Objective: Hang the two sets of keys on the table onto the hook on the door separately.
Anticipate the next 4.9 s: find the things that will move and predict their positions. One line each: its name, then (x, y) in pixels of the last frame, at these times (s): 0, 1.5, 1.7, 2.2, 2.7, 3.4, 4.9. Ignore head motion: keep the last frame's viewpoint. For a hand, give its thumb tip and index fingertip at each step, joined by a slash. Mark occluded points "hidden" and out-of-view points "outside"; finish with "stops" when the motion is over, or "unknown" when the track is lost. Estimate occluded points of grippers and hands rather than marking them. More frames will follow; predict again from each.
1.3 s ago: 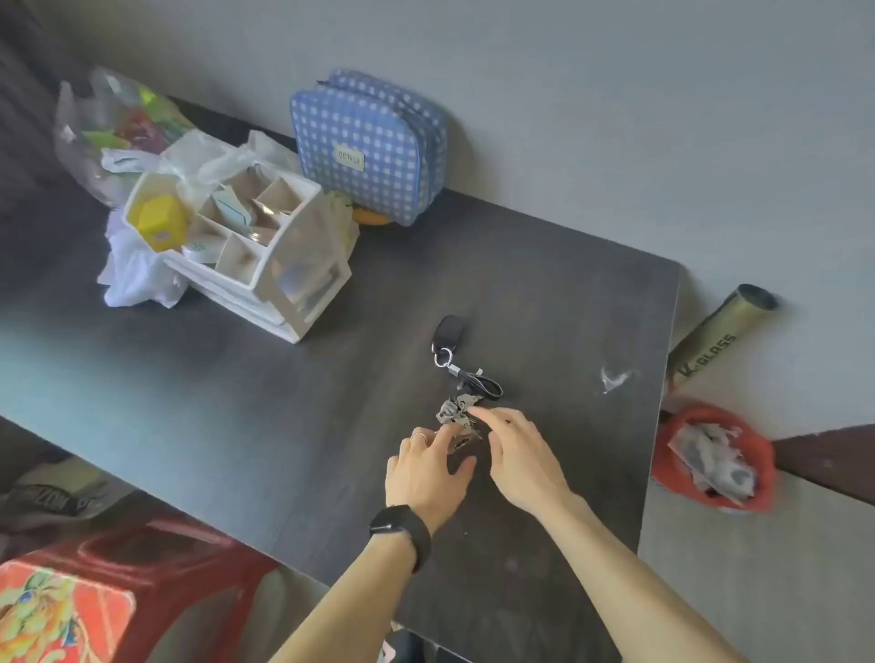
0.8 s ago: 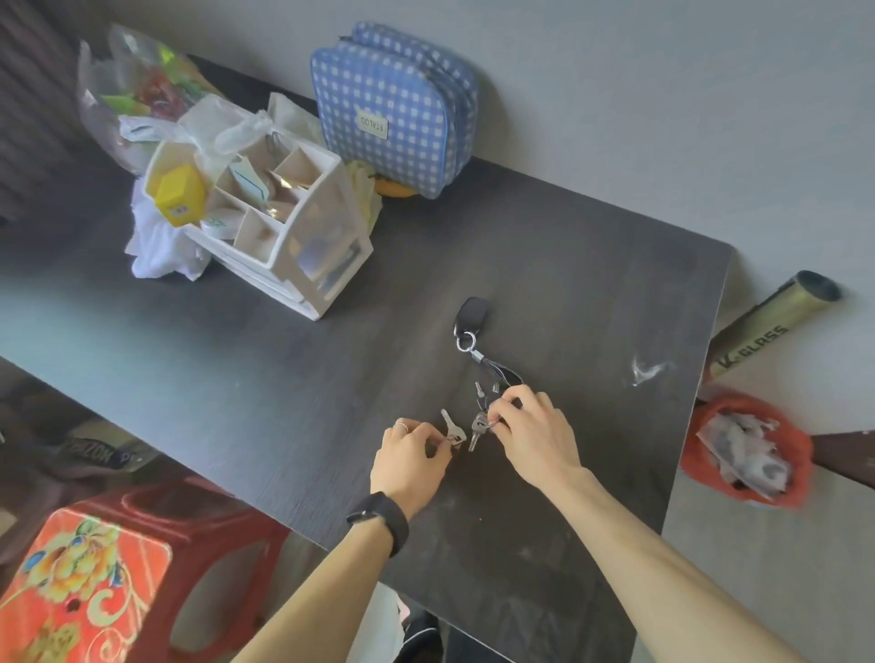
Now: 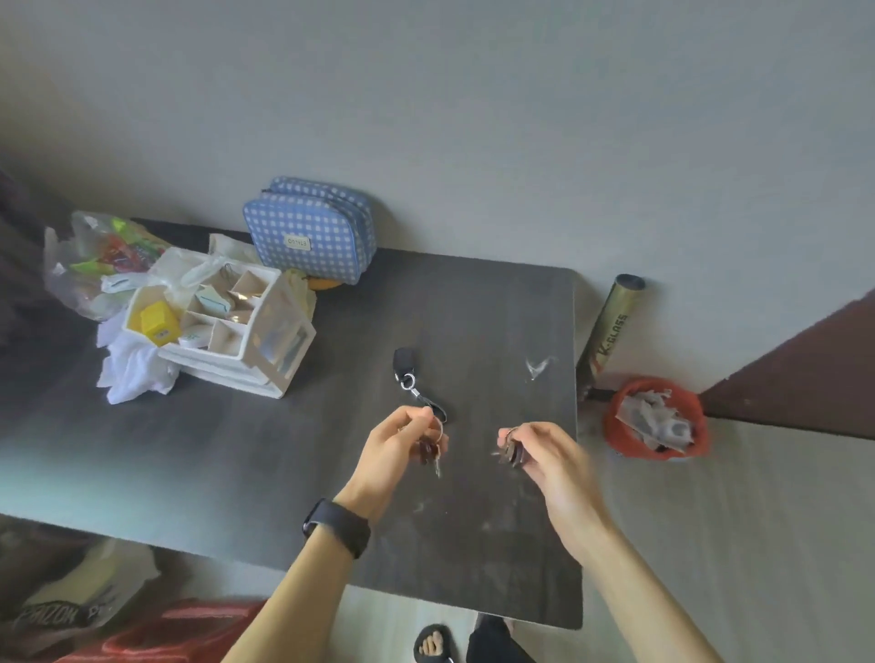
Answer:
small set of keys on a ring: (433, 448) hidden hidden hidden outside outside hidden
left hand: (429, 414)/(433, 433) outside outside outside outside outside outside
right hand: (516, 432)/(508, 441) outside outside outside outside outside outside

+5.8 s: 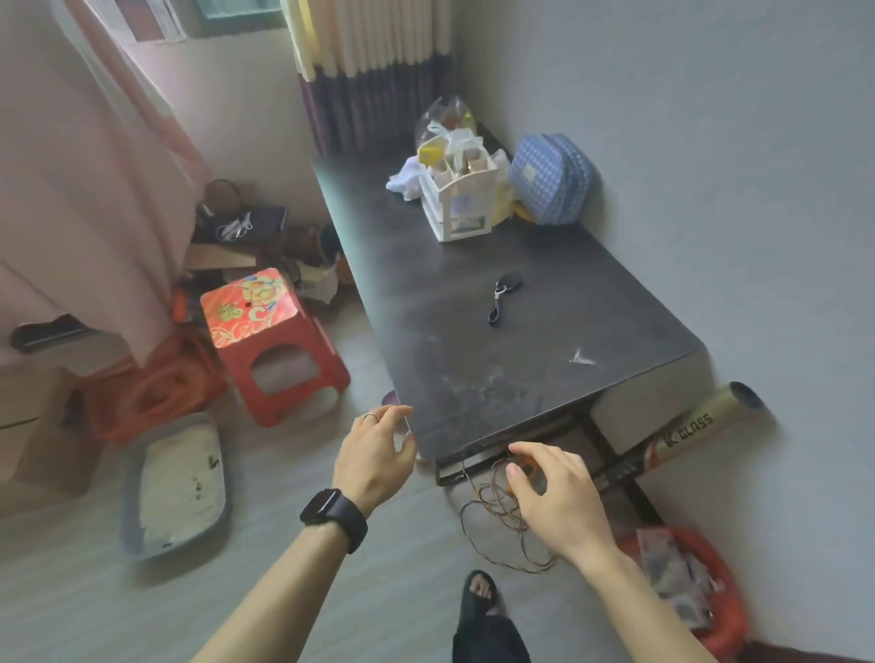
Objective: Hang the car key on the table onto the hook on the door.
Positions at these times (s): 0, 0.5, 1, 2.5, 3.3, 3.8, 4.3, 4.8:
black car key with strap: (500, 293) (500, 293) (500, 293) outside hidden hidden hidden hidden
left hand: (409, 435)/(411, 408) (417, 327)/(419, 313) (445, 318)/(451, 300) outside unknown
right hand: (513, 468)/(508, 446) (479, 326)/(490, 317) (480, 323)/(491, 318) outside unknown

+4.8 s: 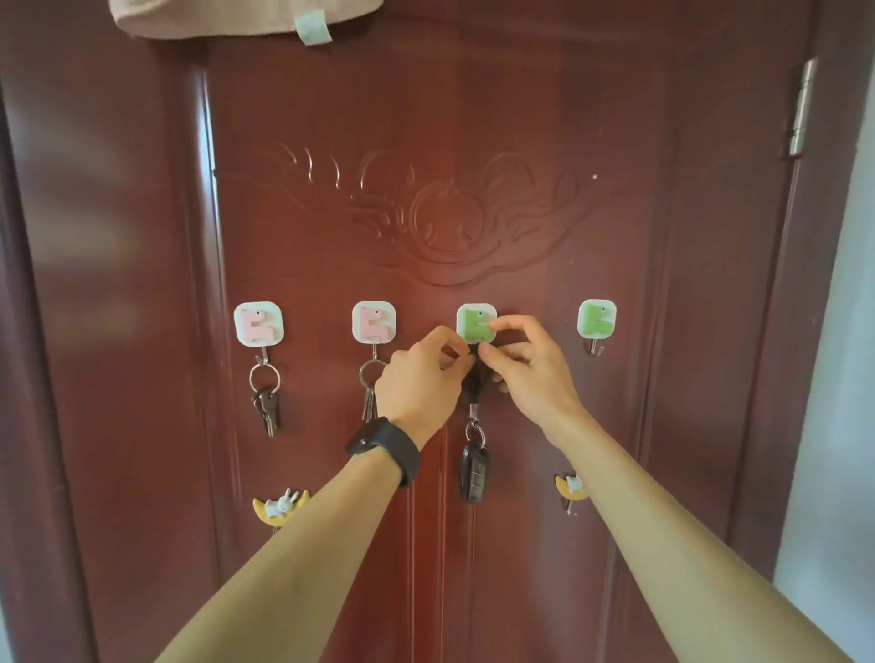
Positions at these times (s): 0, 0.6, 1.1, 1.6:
left hand: (471, 351)/(465, 353) (447, 397)/(468, 384) (248, 475)/(247, 426) (205, 464)/(185, 406)
right hand: (480, 346)/(486, 328) (481, 411)/(478, 390) (399, 519)/(390, 493) (389, 544)/(374, 474)

